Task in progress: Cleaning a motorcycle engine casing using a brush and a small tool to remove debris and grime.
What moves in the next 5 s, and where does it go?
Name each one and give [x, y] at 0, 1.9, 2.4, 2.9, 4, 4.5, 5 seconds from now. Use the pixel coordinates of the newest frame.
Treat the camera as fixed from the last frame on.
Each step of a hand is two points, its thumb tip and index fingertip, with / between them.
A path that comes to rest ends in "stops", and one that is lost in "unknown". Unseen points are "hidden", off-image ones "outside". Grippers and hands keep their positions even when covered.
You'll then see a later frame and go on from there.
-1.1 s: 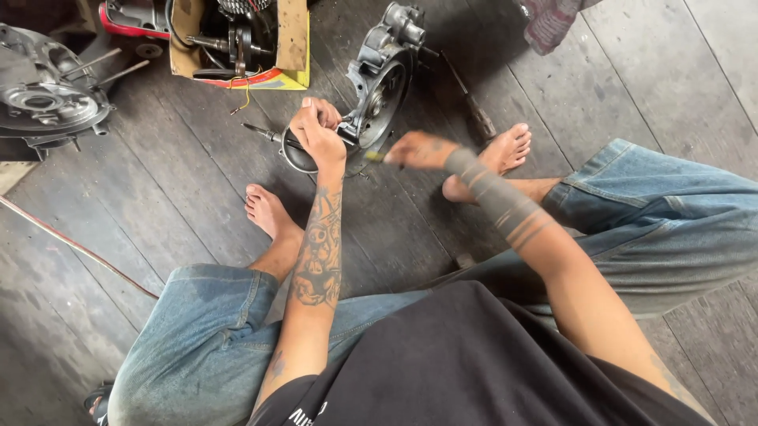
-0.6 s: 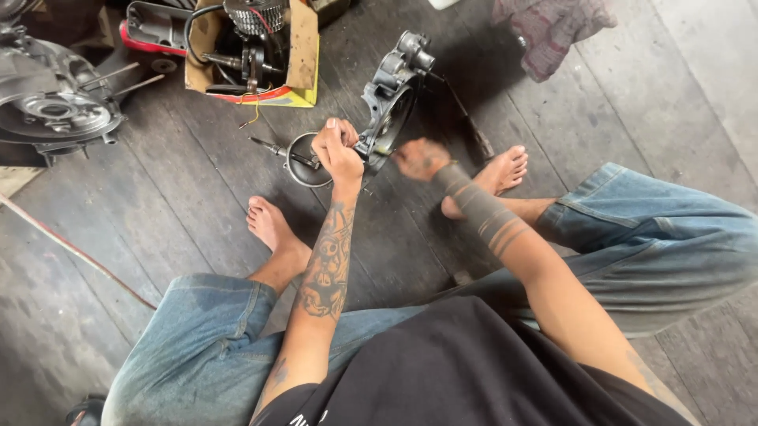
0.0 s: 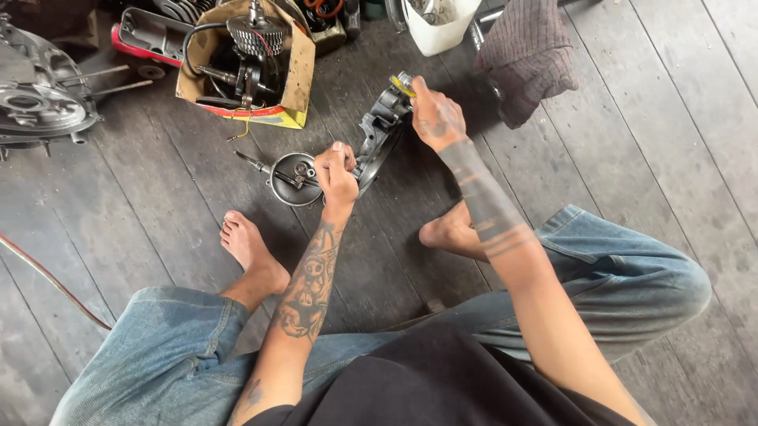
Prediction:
silver metal engine casing half: [379, 133] [355, 163] [376, 163] [410, 159] [391, 137] [384, 139] [394, 122]
yellow-handled wire brush: [404, 88] hidden hidden hidden [427, 88] [435, 97] [433, 106]
left hand: [335, 141]/[344, 174] [279, 208]/[278, 217] [297, 174]/[299, 185] [360, 162]/[367, 187] [376, 141]/[368, 173] [366, 143]/[369, 155] [399, 141]/[362, 112]

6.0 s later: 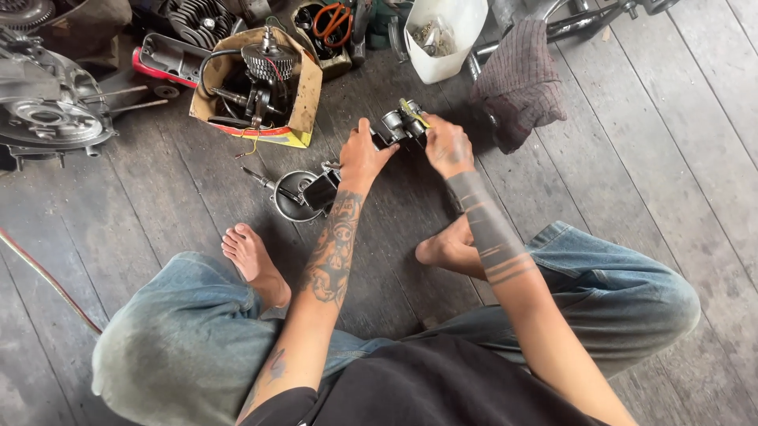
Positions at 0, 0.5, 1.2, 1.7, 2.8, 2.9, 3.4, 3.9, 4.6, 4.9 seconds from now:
silver metal engine casing half: [383, 135] [383, 134] [388, 135] [388, 136] [393, 142] stops
yellow-handled wire brush: [416, 116] [414, 124] [438, 107] [421, 117] [423, 121] [420, 125] [425, 130] [422, 126] stops
left hand: [394, 146]/[368, 132] [395, 144]/[369, 130] [397, 149]/[371, 133] [396, 149]/[372, 134] [400, 157]/[378, 142] stops
right hand: [430, 135]/[421, 119] [423, 135]/[419, 123] [460, 122]/[447, 105] [434, 135]/[424, 118] [437, 156]/[429, 131] [434, 156]/[427, 131] [432, 155]/[428, 134] [437, 154]/[433, 132] [428, 151]/[425, 136] [435, 154]/[427, 133]

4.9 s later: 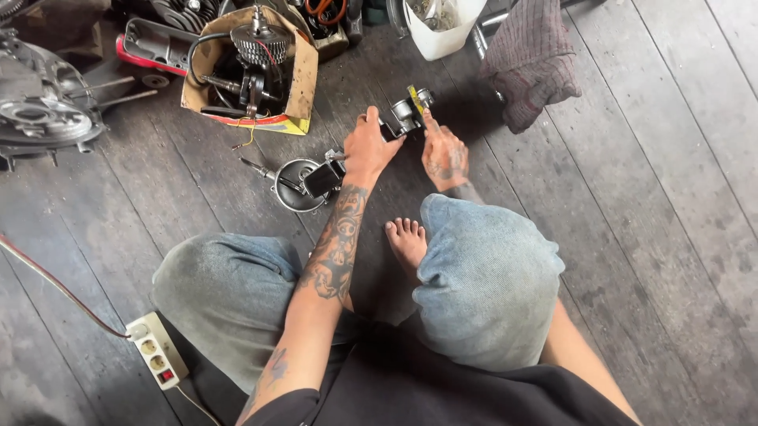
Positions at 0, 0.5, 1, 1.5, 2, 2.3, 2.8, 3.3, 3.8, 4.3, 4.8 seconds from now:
yellow-handled wire brush: [418, 103] [420, 104] [420, 97] [455, 116] [436, 142] [422, 108] [419, 103] [449, 99] [433, 102] [429, 122] [424, 119]
right hand: [434, 134]/[425, 111] [426, 129]/[423, 112] [435, 131]/[427, 106] [463, 135]/[462, 113] [453, 149]/[445, 134] [439, 146]/[433, 116] [435, 142]/[429, 113] [452, 124]/[451, 99] [446, 129]/[441, 103] [439, 146]/[436, 123] [432, 140]/[428, 119]

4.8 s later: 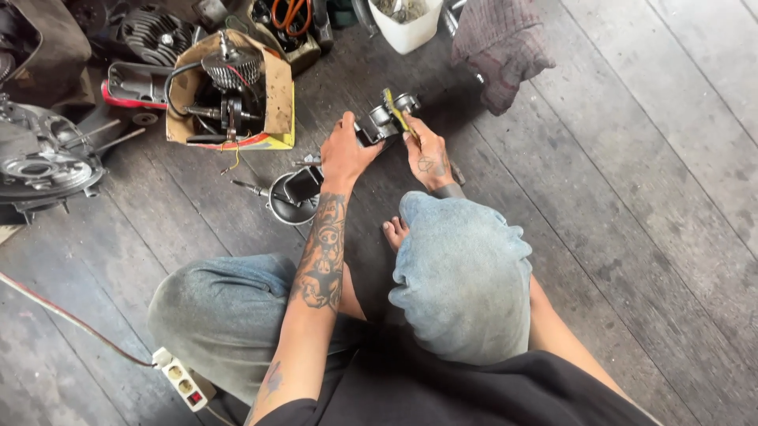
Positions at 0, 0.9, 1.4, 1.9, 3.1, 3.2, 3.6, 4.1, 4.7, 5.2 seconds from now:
yellow-handled wire brush: [399, 116] [397, 113] [400, 111] [396, 109] [404, 113] [399, 115] [403, 118] [403, 114] [400, 116] [423, 125]
right hand: [410, 135]/[403, 115] [408, 137]/[401, 117] [412, 137]/[405, 117] [412, 139]/[405, 117] [419, 139]/[411, 117] [413, 140]/[407, 120] [412, 138]/[407, 119] [408, 137]/[404, 121] [417, 144]/[411, 123] [434, 154]/[427, 125]

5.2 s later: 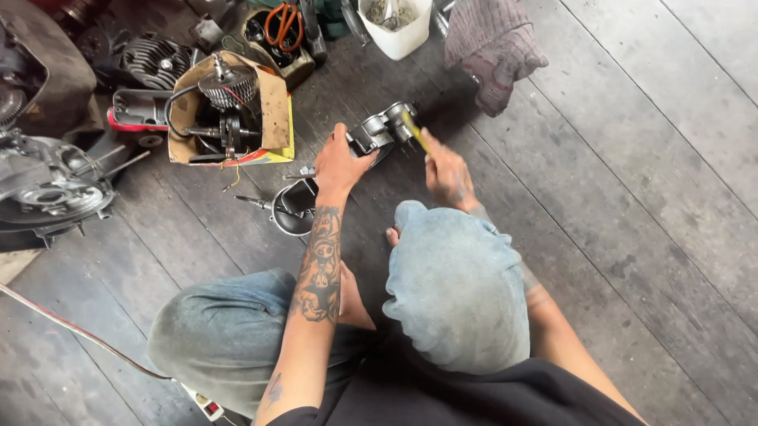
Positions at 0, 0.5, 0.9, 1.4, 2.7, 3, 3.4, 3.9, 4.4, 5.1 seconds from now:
yellow-handled wire brush: [416, 133] [412, 113] [426, 126] [424, 120] [413, 147] [411, 152] [426, 109] [401, 111] [398, 117] [399, 121]
right hand: [429, 161]/[420, 133] [427, 144]/[419, 116] [436, 154]/[429, 127] [442, 154]/[433, 128] [387, 238]/[396, 230] [386, 236]/[393, 229] [446, 127]/[438, 113] [412, 29]/[413, 50] [409, 29]/[425, 62] [409, 39]/[420, 67]

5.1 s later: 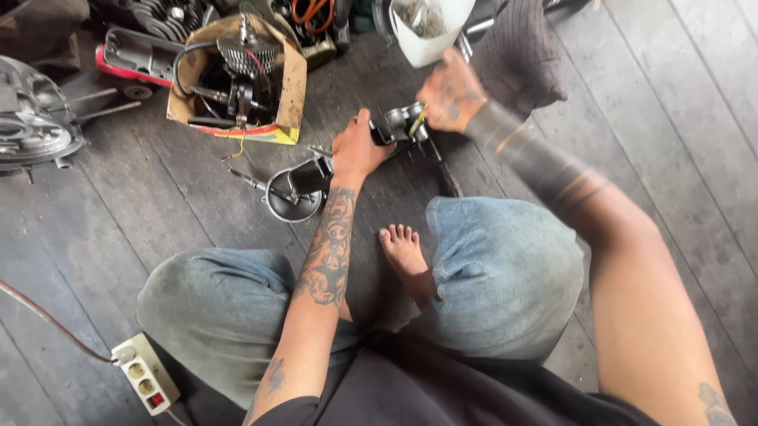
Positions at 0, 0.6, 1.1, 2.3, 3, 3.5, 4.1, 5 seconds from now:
yellow-handled wire brush: [418, 122] [428, 103] [455, 78] [431, 125] [426, 123] [432, 132] [436, 117] [451, 126]
right hand: [446, 48]/[451, 75] [479, 36]/[463, 52] [469, 91]/[473, 97] [439, 144]/[436, 119] [424, 144]/[428, 125] [394, 200]/[393, 194] [442, 138]/[442, 115] [457, 140]/[454, 123]

